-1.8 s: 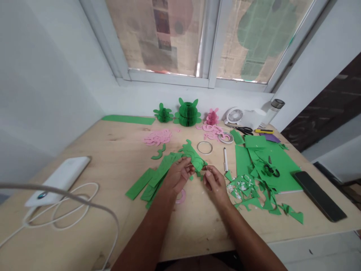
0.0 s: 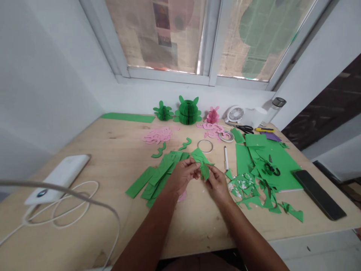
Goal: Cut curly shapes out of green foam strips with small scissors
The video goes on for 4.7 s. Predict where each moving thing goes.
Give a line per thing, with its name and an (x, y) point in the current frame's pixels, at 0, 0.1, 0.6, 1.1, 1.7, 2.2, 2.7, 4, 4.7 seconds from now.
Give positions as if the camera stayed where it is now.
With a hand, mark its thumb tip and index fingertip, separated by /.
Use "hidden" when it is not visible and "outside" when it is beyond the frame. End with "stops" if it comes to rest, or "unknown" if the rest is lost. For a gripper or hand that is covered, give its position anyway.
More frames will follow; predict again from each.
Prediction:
left hand: (202, 165)/(197, 168) (203, 166)/(199, 168) (205, 165)/(203, 170) (206, 164)/(204, 172) (209, 165)/(208, 167) (210, 165)/(208, 169) (210, 165)/(209, 168) (209, 164)/(208, 169) (207, 164)/(204, 169)

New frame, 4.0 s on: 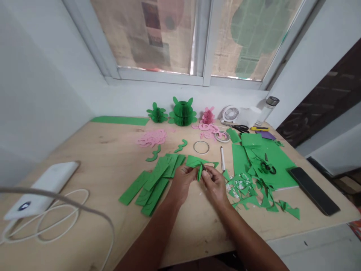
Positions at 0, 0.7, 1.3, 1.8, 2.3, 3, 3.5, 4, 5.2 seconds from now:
small dark scissors: (205, 172) (206, 183) (205, 183) (205, 183) (204, 184) (204, 186) (203, 187) stops
left hand: (205, 166)/(204, 171) (203, 167)/(200, 172) (203, 166)/(199, 172) (202, 166)/(199, 172) (200, 166)/(197, 171) (196, 165)/(195, 168) (195, 165)/(195, 168) (194, 164)/(194, 169) (194, 168)/(193, 171)
right hand: (202, 171)/(200, 170) (203, 170)/(202, 176) (203, 171)/(205, 178) (201, 171)/(204, 179) (200, 172)/(204, 182) (197, 173)/(199, 179) stops

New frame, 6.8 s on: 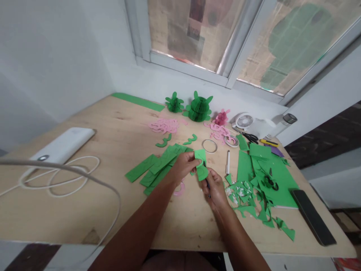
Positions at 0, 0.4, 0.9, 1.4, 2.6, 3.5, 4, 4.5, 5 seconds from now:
green foam piece with curly outline: (201, 165) (199, 166) (199, 169) (198, 170) stops
left hand: (202, 162)/(201, 165) (202, 161)/(200, 165) (203, 165)/(201, 168) (200, 167)/(198, 171) (200, 165)/(195, 168) (199, 167)/(194, 169) (200, 167)/(195, 169) stops

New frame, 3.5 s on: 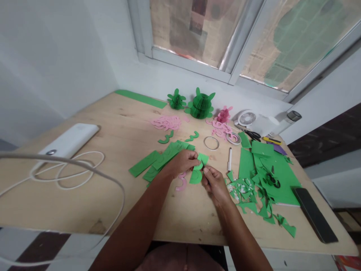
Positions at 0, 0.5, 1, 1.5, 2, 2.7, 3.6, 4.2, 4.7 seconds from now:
small dark scissors: (204, 172) (204, 172) (204, 172) (205, 172) (207, 174) (209, 175) (212, 182) (213, 186) (213, 187)
green foam piece with curly outline: (198, 168) (198, 169) (198, 169) (199, 168) (200, 167) (202, 166) (206, 169) stops
left hand: (201, 164)/(195, 165) (202, 163)/(197, 165) (201, 162)/(197, 164) (202, 161)/(197, 163) (204, 159)/(199, 161) (206, 158)/(201, 160) (208, 162)/(201, 163) stops

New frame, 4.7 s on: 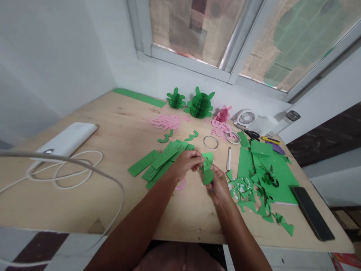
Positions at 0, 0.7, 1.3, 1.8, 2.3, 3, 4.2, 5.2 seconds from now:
small dark scissors: (213, 186) (210, 181) (207, 176) stops
green foam piece with curly outline: (207, 168) (205, 169) (201, 170) (198, 170) (197, 170) stops

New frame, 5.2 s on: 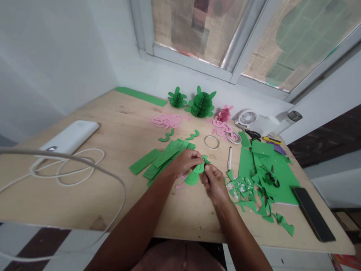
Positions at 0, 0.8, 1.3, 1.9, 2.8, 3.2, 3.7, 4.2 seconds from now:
small dark scissors: (206, 173) (211, 173) (217, 166) (223, 169) (222, 170) (214, 171) (212, 173) (211, 172)
green foam piece with curly outline: (196, 170) (200, 165) (205, 160) (202, 160) (209, 162) (206, 154) (206, 155) (207, 157)
left hand: (204, 163)/(200, 164) (204, 151)/(200, 155) (202, 151)/(197, 151) (205, 154)/(203, 155) (209, 163)/(204, 165) (207, 154)/(202, 157) (208, 156)/(202, 158) (208, 157)/(201, 159)
right hand: (206, 165)/(205, 175) (209, 164)/(205, 166) (208, 166)/(211, 169) (215, 165)/(216, 167) (220, 161)/(216, 167) (216, 161)/(209, 169) (214, 162)/(206, 170) (213, 163)/(205, 171)

